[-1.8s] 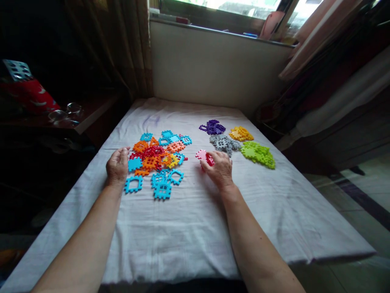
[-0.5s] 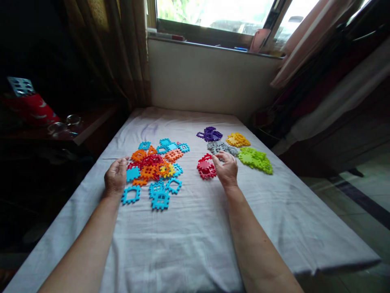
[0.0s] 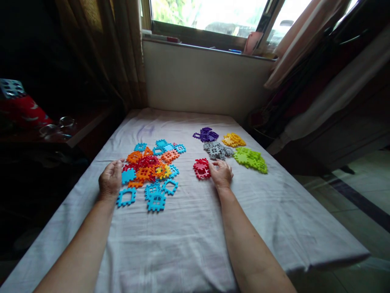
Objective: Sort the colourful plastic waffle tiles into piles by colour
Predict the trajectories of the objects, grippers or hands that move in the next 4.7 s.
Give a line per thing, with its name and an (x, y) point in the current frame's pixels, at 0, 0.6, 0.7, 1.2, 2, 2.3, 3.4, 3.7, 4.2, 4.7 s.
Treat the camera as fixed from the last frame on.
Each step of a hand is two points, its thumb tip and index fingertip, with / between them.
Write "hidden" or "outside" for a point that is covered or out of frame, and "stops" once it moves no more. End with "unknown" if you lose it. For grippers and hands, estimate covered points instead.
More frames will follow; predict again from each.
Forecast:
red waffle tile: hidden hidden hidden (158, 176) (200, 158) (215, 165) (210, 165) (210, 165) hidden hidden
red waffle tile: (149, 161) (149, 161) (149, 161) (149, 161) (149, 161) (149, 161) (149, 163) (156, 163) (214, 164) (213, 165)
yellow window tile: (163, 172) (163, 172) (163, 172) (173, 172) stops
left hand: (118, 162)/(122, 161) (119, 161)/(123, 160) (119, 161)/(123, 160) (146, 175)/(144, 167) (144, 179)/(142, 179) (140, 174)/(139, 175) (130, 171)/(131, 170) (131, 171)/(130, 175) (126, 170)/(125, 174) (129, 173)/(126, 166)
right hand: (210, 163)/(210, 165) (177, 165)/(175, 162) (167, 171)/(166, 165) (170, 173)/(170, 168) (203, 166)/(203, 165) (217, 169)/(218, 172) (153, 169)/(153, 160) (159, 168)/(161, 160) (213, 167)/(216, 163) (212, 167)/(213, 164)

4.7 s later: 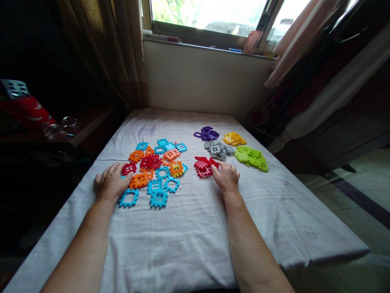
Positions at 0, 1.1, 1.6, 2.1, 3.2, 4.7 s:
red window tile: (129, 168) (182, 168) (216, 174) stops
red waffle tile: (151, 163) (151, 163) (151, 163) (155, 161) (174, 151) (200, 162)
left hand: (131, 172)/(128, 165) (170, 181)/(165, 161) (146, 171)/(145, 163) (156, 166)/(155, 156) (179, 155)/(176, 149) (160, 161)/(156, 153)
right hand: (213, 166)/(214, 163) (187, 168)/(186, 160) (217, 169)/(214, 167) (224, 164)/(221, 163) (223, 163)/(219, 163) (220, 164)/(216, 163)

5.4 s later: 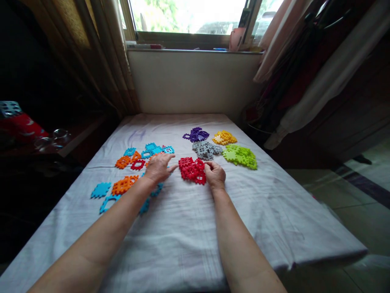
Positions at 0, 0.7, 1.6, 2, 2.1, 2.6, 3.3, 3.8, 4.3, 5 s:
red window tile: (138, 164) (139, 163) (186, 164) (186, 164) (186, 164) (186, 164) hidden hidden hidden hidden
red triangular tile: (164, 147) (164, 147) (164, 147) (164, 147) (164, 147) (169, 147) (183, 164) hidden hidden hidden
left hand: (180, 167)/(180, 158) (143, 166)/(140, 166) (172, 162)/(169, 158) (154, 161)/(151, 160) (157, 156)/(154, 156) (168, 150)/(168, 149) (169, 166)/(170, 161) (115, 165)/(116, 163) (113, 167)/(115, 166) (114, 167)/(116, 167)
right hand: (206, 165)/(203, 163) (205, 165)/(202, 164) (206, 165)/(203, 163) (206, 165)/(203, 164) (206, 165)/(203, 164) (206, 164)/(202, 163) (179, 178)/(186, 160) (170, 166)/(176, 154) (164, 147)/(169, 139) (162, 138)/(167, 130)

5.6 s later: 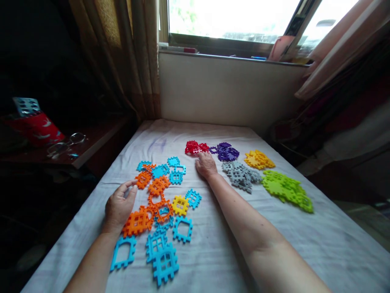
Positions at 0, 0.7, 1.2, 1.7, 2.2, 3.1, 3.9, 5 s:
blue window tile: (165, 265) (165, 265) (165, 265) (165, 265) (166, 263) (225, 200) stops
blue pentagon-hole tile: (182, 230) (182, 230) (182, 230) (182, 230) (182, 230) (182, 230) (195, 226) (236, 204)
blue window tile: (157, 245) (157, 245) (157, 245) (157, 245) (157, 245) (157, 245) (157, 245) (162, 222)
solid blue waffle tile: (120, 222) (120, 222) (120, 222) (120, 222) (122, 219) (125, 212) (126, 217) (126, 217)
left hand: (135, 187)/(135, 183) (115, 181)/(121, 177) (119, 181)/(127, 176) (135, 185)/(138, 179) (135, 202)/(137, 193) (133, 196)/(134, 189) (123, 201)/(123, 193) (162, 225)/(162, 219)
right hand: (198, 160)/(197, 156) (132, 178)/(138, 167) (163, 167)/(168, 161) (185, 202)/(183, 199) (162, 288)/(162, 250) (221, 203)/(226, 194) (193, 229)/(198, 214) (229, 204)/(237, 198)

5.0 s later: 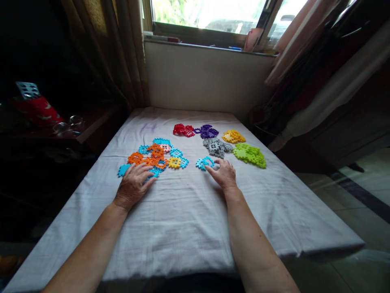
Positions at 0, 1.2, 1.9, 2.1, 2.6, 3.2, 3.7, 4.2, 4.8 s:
blue window tile: (154, 173) (201, 160) (204, 166) (204, 166) (204, 166) (204, 166) (204, 166) (204, 166) hidden
blue arch-hole tile: hidden hidden (132, 181) (134, 179) (148, 177) (183, 164) (214, 163) (212, 166) (212, 166)
blue frame tile: (161, 165) (161, 165) (161, 165) (161, 165) (161, 165) (164, 165) (165, 165) (160, 164) (196, 161)
left hand: (154, 178)/(154, 176) (145, 171)/(142, 169) (136, 185)/(133, 181) (138, 182)/(137, 182) (151, 182)/(149, 183) (171, 183)/(174, 171) (169, 171)/(169, 165) (161, 168)/(160, 168) (195, 166)/(194, 165)
right hand: (206, 166)/(213, 162) (205, 160)/(201, 161) (214, 162)/(211, 160) (215, 161)/(212, 159) (187, 172)/(182, 170) (186, 167)/(184, 165) (220, 161)/(217, 160) stops

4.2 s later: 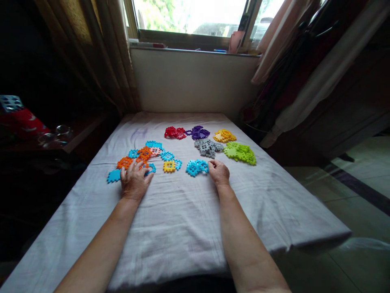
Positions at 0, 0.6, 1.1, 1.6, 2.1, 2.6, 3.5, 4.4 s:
blue frame tile: (151, 168) (186, 163) (193, 168) (193, 168) (193, 168) (193, 168) hidden hidden
blue window tile: (177, 164) (177, 164) (177, 164) (177, 164) (177, 160) (189, 158) (193, 163) (193, 163)
blue window tile: (167, 156) (167, 156) (167, 156) (167, 156) (167, 156) (167, 156) (176, 155) (186, 162)
left hand: (152, 173)/(151, 172) (185, 169)/(184, 167) (180, 170)/(181, 166) (170, 171)/(170, 167) (177, 163)/(175, 166) (184, 155)/(185, 160) (178, 157)/(176, 158) (118, 175)/(111, 171)

